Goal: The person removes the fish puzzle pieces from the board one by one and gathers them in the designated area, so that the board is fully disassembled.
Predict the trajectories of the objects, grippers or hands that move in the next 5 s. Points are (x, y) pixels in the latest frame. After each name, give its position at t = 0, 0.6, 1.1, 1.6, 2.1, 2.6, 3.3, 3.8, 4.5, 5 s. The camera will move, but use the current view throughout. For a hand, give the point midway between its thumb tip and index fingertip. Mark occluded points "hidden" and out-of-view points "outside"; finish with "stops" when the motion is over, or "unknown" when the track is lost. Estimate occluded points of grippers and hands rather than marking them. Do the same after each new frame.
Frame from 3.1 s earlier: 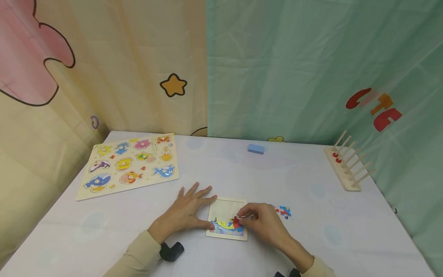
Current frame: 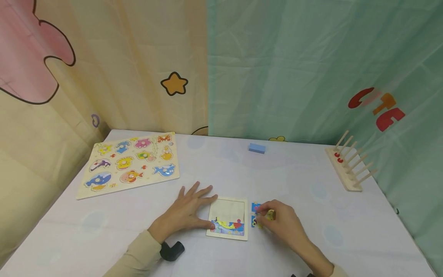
blue corner jigsaw piece with small pink mark: (215, 227) (215, 227) (215, 227) (216, 227) (224, 229) (246, 237) (257, 240) stops
right hand: (257, 218) (220, 224) (219, 226) (215, 226) (224, 225) (248, 234) (257, 236) (256, 237) (247, 230) (232, 232)

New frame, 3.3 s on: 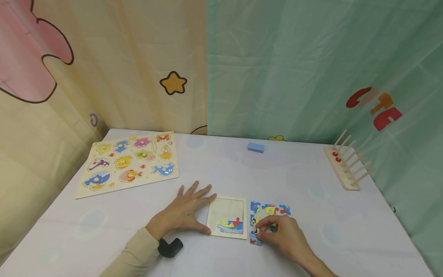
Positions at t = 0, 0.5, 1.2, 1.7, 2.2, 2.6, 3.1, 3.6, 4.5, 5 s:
yellow and blue jigsaw piece: (226, 227) (226, 227) (226, 227) (226, 227) (226, 227) (226, 228) (226, 228) (241, 232) (272, 241) (271, 241)
right hand: (256, 235) (255, 236) (246, 229) (231, 231) (231, 232) (230, 231) (229, 231) (240, 232) (273, 242) (273, 241)

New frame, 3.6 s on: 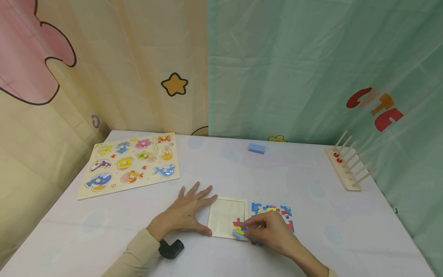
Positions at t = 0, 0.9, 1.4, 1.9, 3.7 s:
yellow and blue jigsaw piece: (242, 233) (273, 242) (272, 242) (271, 242) hidden
right hand: (241, 233) (274, 243) (274, 241) (272, 237) unknown

